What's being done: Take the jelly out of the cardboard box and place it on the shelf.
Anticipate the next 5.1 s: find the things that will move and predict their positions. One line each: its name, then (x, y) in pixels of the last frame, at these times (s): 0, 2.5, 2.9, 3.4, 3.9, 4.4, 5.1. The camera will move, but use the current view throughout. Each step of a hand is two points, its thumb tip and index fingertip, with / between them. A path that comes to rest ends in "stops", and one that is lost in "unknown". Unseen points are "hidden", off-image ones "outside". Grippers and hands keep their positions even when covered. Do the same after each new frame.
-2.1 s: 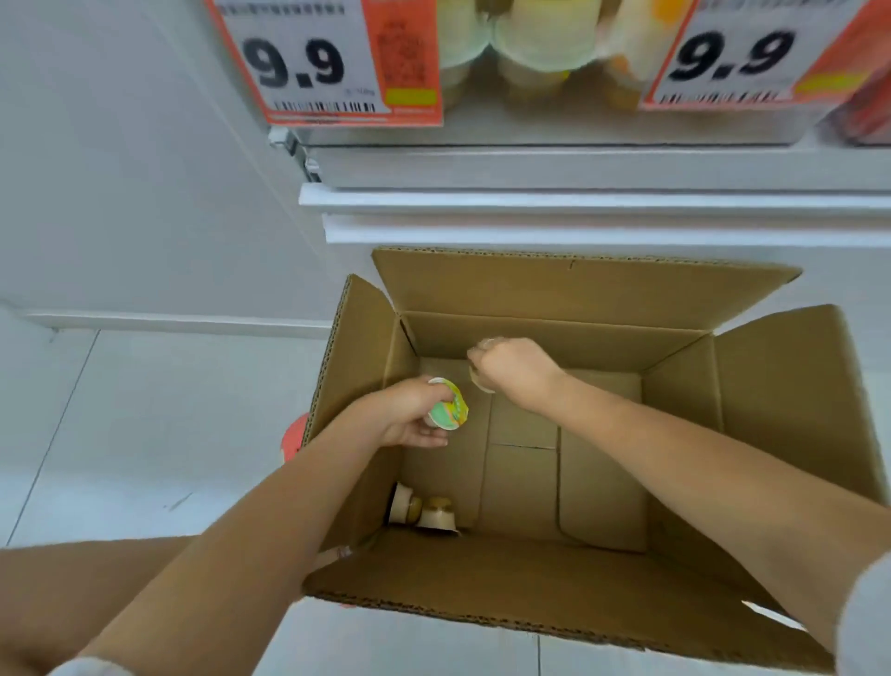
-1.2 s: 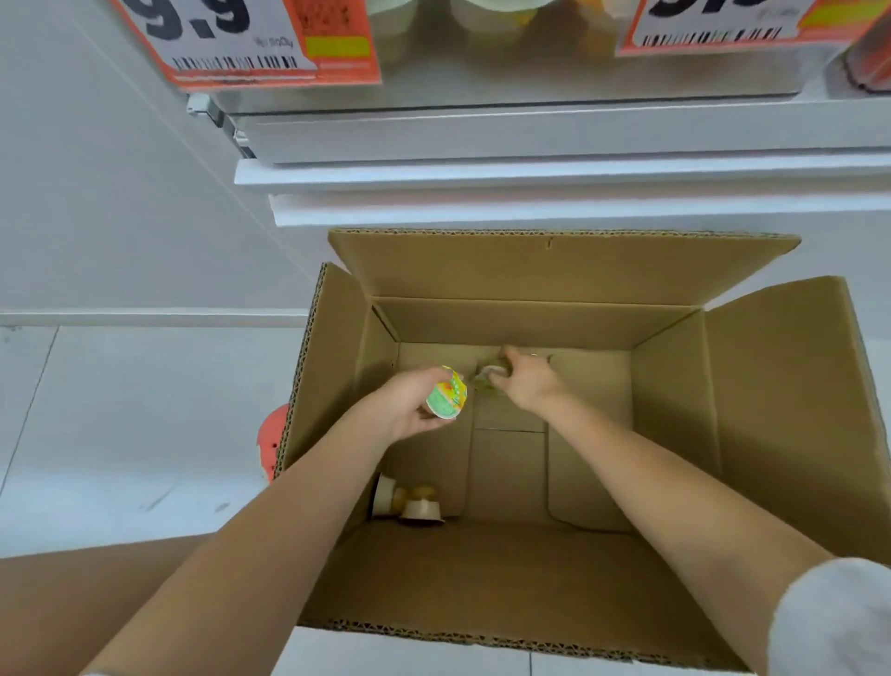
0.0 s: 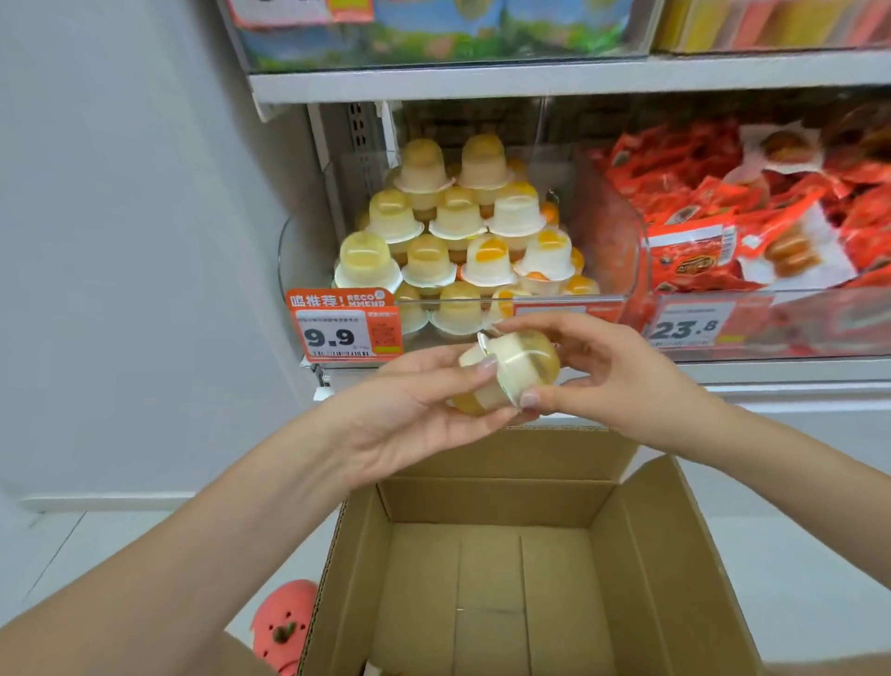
jelly cup with green lid: (477, 386) hidden hidden (428, 287) stops
yellow jelly cup: (523, 362) hidden hidden (467, 273) (467, 273) (467, 273) (465, 281)
yellow jelly cup: hidden hidden (406, 646) (475, 415) (504, 386) (503, 380) (549, 269)
yellow jelly cup: hidden outside (441, 650) (529, 422) (558, 384) (556, 365) (598, 260)
right hand: (519, 401)/(498, 330) outside (431, 638)/(426, 631) (528, 441)/(525, 397) (531, 427)/(521, 340) (511, 412)/(513, 329) (552, 287)/(574, 234)

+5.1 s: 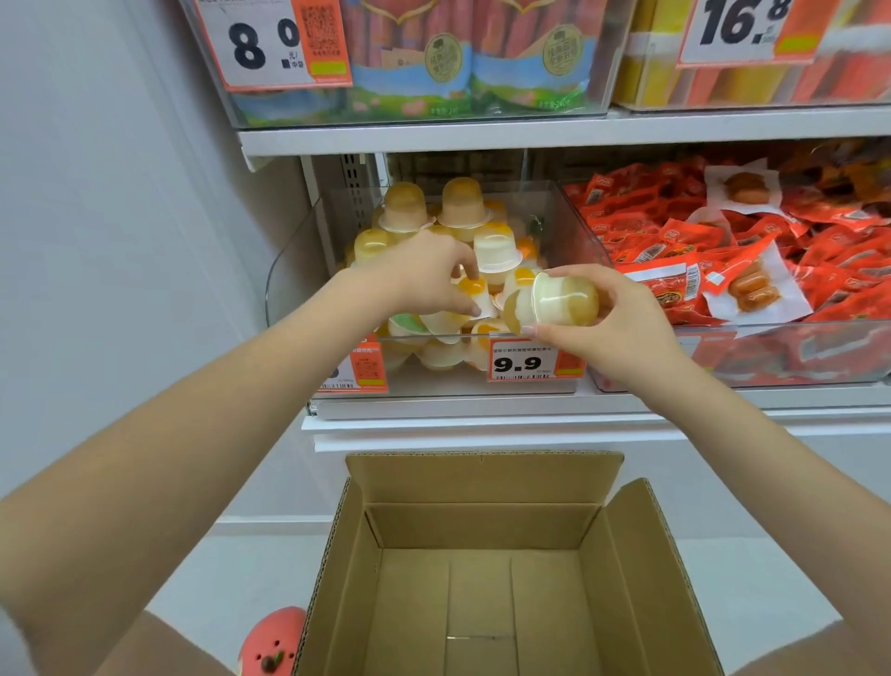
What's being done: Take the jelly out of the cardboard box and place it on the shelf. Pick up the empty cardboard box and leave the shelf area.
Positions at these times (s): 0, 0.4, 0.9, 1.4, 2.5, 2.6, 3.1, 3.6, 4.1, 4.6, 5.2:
yellow jelly cup: (444, 315) (420, 302) (418, 304) (417, 304) (411, 302) (409, 303) (409, 303) (409, 303) (409, 303) (409, 303) hidden
yellow jelly cup: (519, 308) (498, 302) (489, 304) hidden hidden hidden hidden hidden hidden hidden hidden
yellow jelly cup: (564, 301) (541, 294) (535, 296) (469, 294) (461, 297) (462, 296) (462, 296) (462, 296) (462, 296) (462, 296) hidden
open cardboard box: (484, 599) (484, 599) (484, 599) (484, 599) (484, 599) (484, 599) (484, 599) (484, 599) (486, 627) (395, 637) outside
left hand: (482, 309)/(477, 273) (436, 311)/(448, 282) (417, 332)/(438, 284) (410, 332)/(437, 281) (401, 332)/(418, 265) (393, 325)/(395, 244) (344, 314)/(344, 272) (349, 461)/(352, 425) (333, 653)/(342, 565) (194, 666)/(225, 592) outside
right hand: (522, 324)/(544, 274) (499, 318)/(523, 268) (493, 318)/(515, 268) (459, 336)/(448, 271) (467, 332)/(442, 258) (473, 332)/(456, 253) (475, 389)/(462, 310) (573, 508)/(562, 444) (650, 646)/(641, 561) (549, 628)/(528, 546) (91, 599)/(70, 517)

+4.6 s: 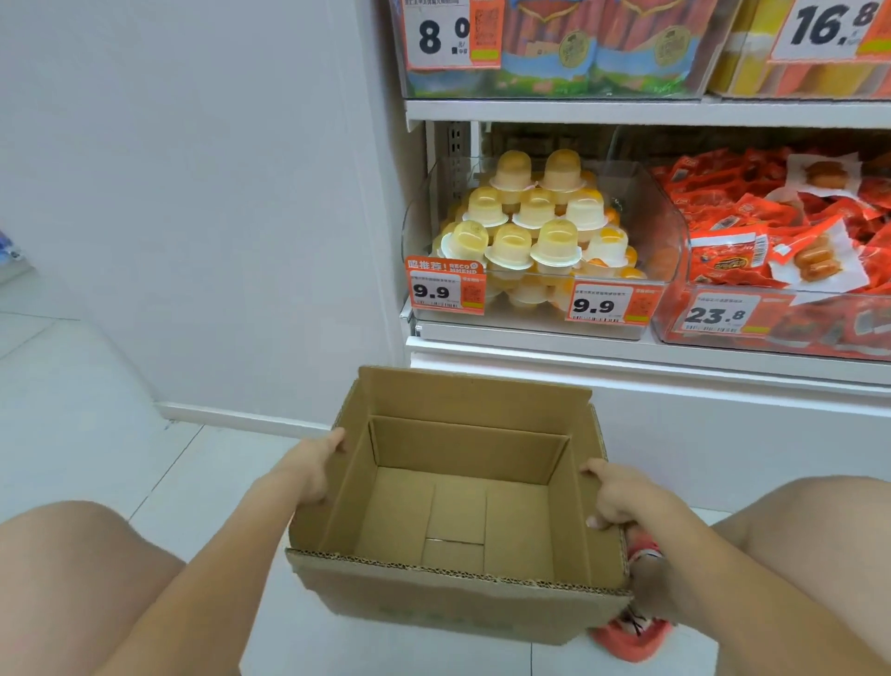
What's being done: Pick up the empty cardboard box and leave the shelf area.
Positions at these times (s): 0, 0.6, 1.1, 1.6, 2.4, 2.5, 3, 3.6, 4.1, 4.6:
open cardboard box: (462, 512) (134, 473) (77, 528) outside outside outside outside outside (114, 57) (228, 58)
left hand: (322, 493)/(342, 451) outside outside unknown
right hand: (591, 520)/(578, 464) (285, 411)/(264, 364) (187, 430)/(155, 399) outside outside outside outside outside/(12, 2) (118, 5)/(142, 5) (200, 19)/(231, 18)

